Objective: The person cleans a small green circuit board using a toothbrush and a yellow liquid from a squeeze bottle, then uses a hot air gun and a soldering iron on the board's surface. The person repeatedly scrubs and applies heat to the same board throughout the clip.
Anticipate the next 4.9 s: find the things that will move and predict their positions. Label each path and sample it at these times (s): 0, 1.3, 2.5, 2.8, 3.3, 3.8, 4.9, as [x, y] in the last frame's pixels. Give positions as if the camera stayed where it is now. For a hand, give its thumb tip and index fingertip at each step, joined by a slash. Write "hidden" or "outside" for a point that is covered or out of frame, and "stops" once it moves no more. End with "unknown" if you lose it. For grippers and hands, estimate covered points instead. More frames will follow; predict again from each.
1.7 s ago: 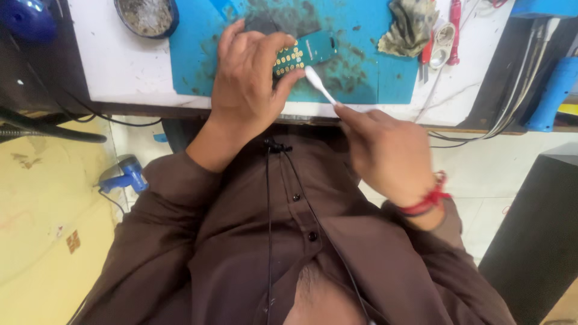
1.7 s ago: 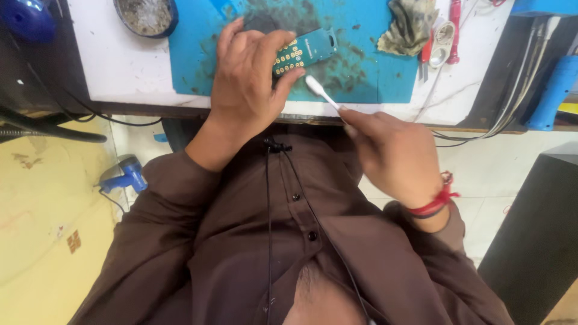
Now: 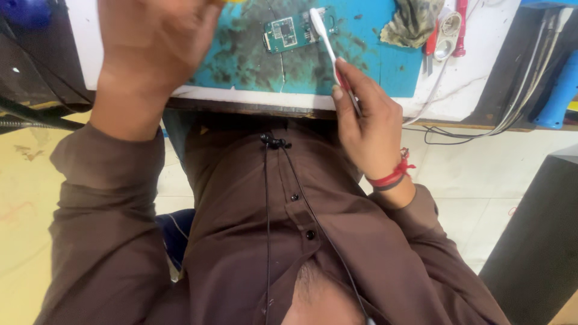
small green circuit board: [298, 30] [298, 30] [298, 30] [298, 30] [298, 30] [298, 30] [318, 30]
white and red toothbrush: [336, 63] [318, 73] [320, 80] [328, 74] [323, 50] [339, 81] [342, 74]
yellow squeeze bottle: hidden [213, 18] [231, 22] [232, 21] [244, 23] [237, 28] [292, 28]
right hand: [338, 92]/[341, 65] [329, 103]/[318, 68] [325, 106]/[317, 71] [334, 103]/[324, 64] [337, 99]/[330, 62] [341, 104]/[331, 67] [345, 104]/[338, 61]

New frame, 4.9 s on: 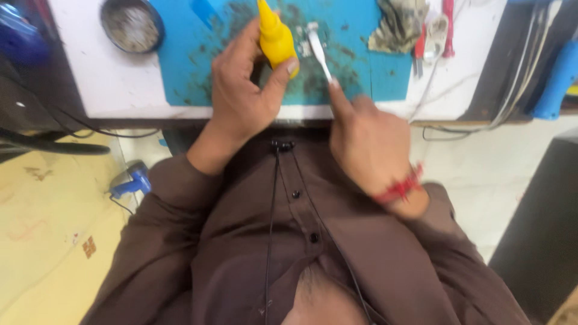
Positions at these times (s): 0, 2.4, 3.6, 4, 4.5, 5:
small green circuit board: [301, 43] [288, 45] [288, 45] [287, 26] [289, 25] [289, 21]
white and red toothbrush: [331, 80] [332, 77] [331, 70] [336, 73] [332, 37] [340, 59]
yellow squeeze bottle: [277, 42] [130, 14] hidden hidden hidden hidden
left hand: [295, 61]/[272, 17] [159, 12]/outside [89, 10]/outside [270, 56]/[249, 12] [267, 49]/[252, 14] [266, 44]/[255, 5]
right hand: [336, 109]/[326, 68] [336, 98]/[328, 69] [335, 97]/[330, 73] [337, 90]/[333, 66] [338, 73]/[332, 47] [344, 83]/[340, 60]

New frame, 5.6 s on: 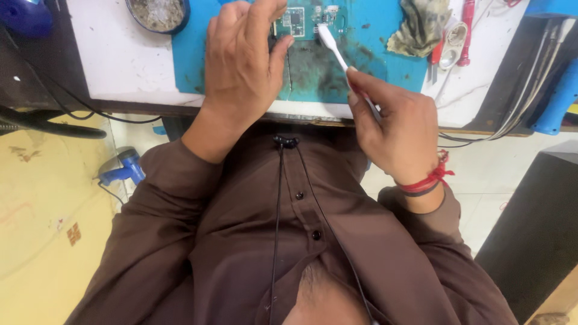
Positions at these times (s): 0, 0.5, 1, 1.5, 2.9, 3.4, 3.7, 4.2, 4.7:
small green circuit board: [309, 22] [312, 18] [305, 15] [261, 25] [315, 38] [307, 34] [306, 35] [297, 28] [299, 39]
white and red toothbrush: [350, 74] hidden hidden hidden [346, 72] [366, 55] [340, 46] [333, 71] [322, 41]
clear plastic bag: hidden hidden hidden [309, 35] [329, 30] stops
left hand: [284, 40]/outside [284, 37]/outside [284, 29]/[274, 6] [222, 28]/[220, 20] [305, 48]/[302, 23] [276, 34]/outside [308, 67]/[278, 3] [309, 65]/outside [320, 76]/outside
right hand: [347, 85]/[345, 57] outside outside/[547, 8] outside [347, 82]/[339, 54] [385, 84]/[379, 72] [358, 74]/[346, 59] [340, 81]/[324, 62] [351, 75]/[334, 62]

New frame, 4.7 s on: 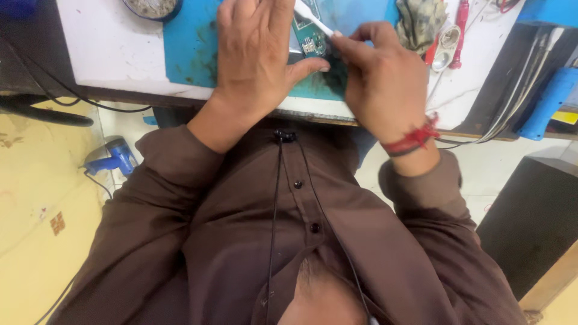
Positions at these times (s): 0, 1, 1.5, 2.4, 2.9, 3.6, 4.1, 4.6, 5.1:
small green circuit board: [308, 32] [302, 21] [299, 15] [319, 16] [324, 18] [322, 24] [323, 26] [322, 24] [325, 15]
white and red toothbrush: [331, 34] [382, 35] [371, 41] [351, 41] [353, 48] [350, 74] [347, 45] [343, 38] [367, 34]
right hand: [359, 70]/[343, 56] [387, 57]/[386, 41] [381, 74]/[379, 56] [360, 77]/[351, 45] [362, 83]/[356, 61] [353, 92]/[343, 57] [352, 85]/[345, 54] [352, 76]/[344, 41] [375, 52]/[381, 21]

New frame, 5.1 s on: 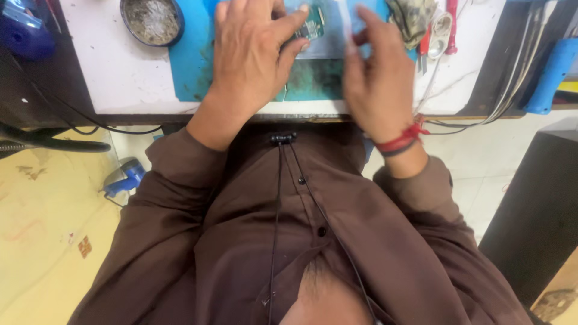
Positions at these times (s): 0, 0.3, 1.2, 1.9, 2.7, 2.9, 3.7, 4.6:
small green circuit board: [307, 24] [300, 35] [293, 36] [294, 40] [293, 40] [293, 36] [289, 37] [284, 17]
white and red toothbrush: [349, 38] [370, 45] [324, 38] [320, 44] [328, 34] [313, 51] [308, 56] [322, 49]
left hand: [301, 44]/[304, 13] [286, 41]/[304, 16] [290, 54]/[285, 26] [293, 62]/[285, 26] [299, 58]/outside [298, 60]/[277, 4] [296, 57]/[274, 3] [283, 55]/[266, 2]
right hand: [359, 54]/[360, 24] [369, 57]/[370, 45] [338, 51]/[322, 42] [327, 55]/[312, 41] [334, 48]/[316, 28] [330, 62]/[313, 44] [325, 64]/[307, 48] [331, 60]/[325, 44]

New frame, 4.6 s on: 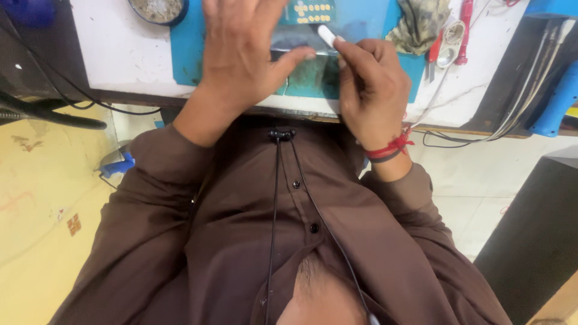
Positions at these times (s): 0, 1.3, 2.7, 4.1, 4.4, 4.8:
small green circuit board: [305, 12] [313, 23] [312, 31] stops
white and red toothbrush: [340, 48] [340, 14] [341, 85] [346, 83] [354, 77] [354, 57]
left hand: [300, 51]/outside [299, 50]/outside [193, 0]/[179, 10] unknown
right hand: [349, 61]/[345, 44] [340, 38]/[327, 8] [347, 80]/[334, 41] [350, 79]/[342, 37] [359, 74]/[354, 33] [356, 64]/[353, 44]

